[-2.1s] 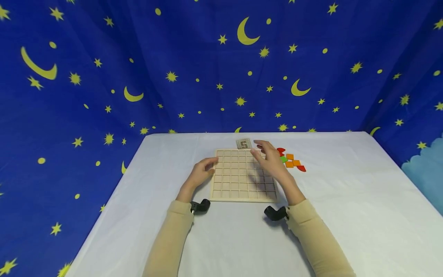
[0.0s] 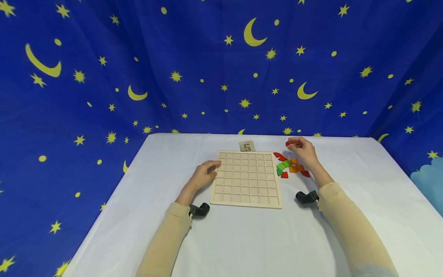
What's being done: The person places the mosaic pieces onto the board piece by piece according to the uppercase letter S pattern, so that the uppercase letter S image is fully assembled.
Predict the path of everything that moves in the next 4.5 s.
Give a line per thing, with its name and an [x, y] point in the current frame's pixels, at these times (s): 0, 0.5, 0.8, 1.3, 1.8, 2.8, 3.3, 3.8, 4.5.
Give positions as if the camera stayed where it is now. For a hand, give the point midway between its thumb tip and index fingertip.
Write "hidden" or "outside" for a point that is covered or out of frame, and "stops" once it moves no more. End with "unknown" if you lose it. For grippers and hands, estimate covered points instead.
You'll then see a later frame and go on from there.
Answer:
red quarter-circle mosaic piece: [289, 144] [262, 148] [251, 151] [252, 160] stops
right hand: [287, 143] [261, 147] [250, 150] [250, 158] [249, 160] [254, 152] [286, 149] [297, 161] [293, 168]

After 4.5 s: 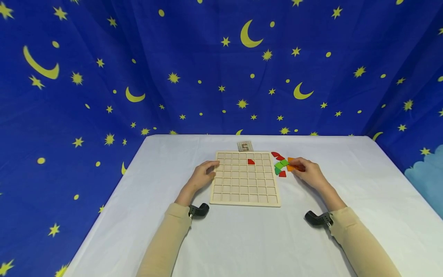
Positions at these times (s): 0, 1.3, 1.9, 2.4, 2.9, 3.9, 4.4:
orange square mosaic piece: [291, 168] [254, 151] [245, 156] [244, 161] stops
right hand: [290, 167] [254, 150] [245, 155] [243, 159] [242, 160] [277, 144] [275, 151]

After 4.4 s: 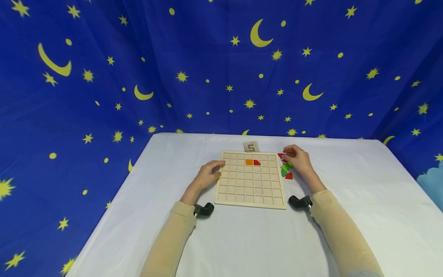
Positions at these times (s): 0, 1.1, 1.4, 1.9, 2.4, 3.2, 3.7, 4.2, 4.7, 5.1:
red quarter-circle mosaic piece: [281, 155] [280, 155] [279, 149] [264, 149] [247, 154] [240, 161] stops
right hand: [282, 152] [280, 153] [278, 148] [264, 148] [245, 153] [238, 160] [239, 161] [238, 162] [237, 157] [236, 150]

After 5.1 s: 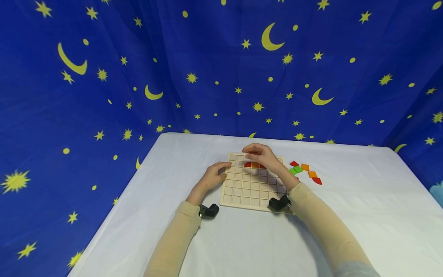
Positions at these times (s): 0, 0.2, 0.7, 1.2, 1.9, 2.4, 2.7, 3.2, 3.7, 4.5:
right hand: [243, 153] [251, 148] [275, 146] [298, 152] [299, 165] [297, 167] stops

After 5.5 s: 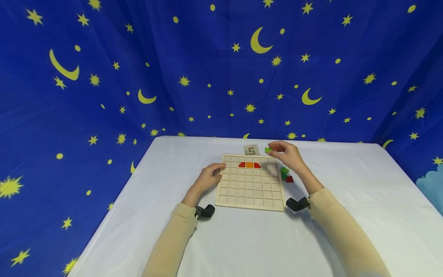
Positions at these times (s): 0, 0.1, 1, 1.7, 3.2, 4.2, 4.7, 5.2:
light green square mosaic piece: [268, 150] [261, 152] [242, 162] [242, 170] stops
right hand: [267, 149] [261, 150] [241, 161] [238, 169] [239, 170] [276, 152] [290, 152] [288, 160]

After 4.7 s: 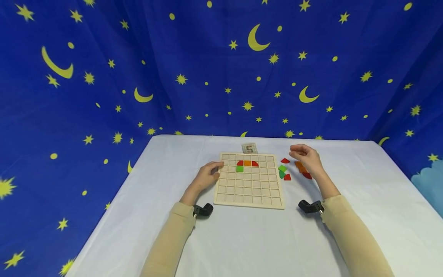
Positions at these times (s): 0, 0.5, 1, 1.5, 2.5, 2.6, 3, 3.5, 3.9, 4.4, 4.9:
red quarter-circle mosaic piece: [285, 161] [285, 161] [285, 161] [284, 160] [271, 148] [267, 150] [249, 156] [241, 164] [239, 174] stops
right hand: [288, 150] [286, 158] [285, 160] [284, 159] [271, 148] [266, 149] [249, 156] [241, 165] [238, 173] stops

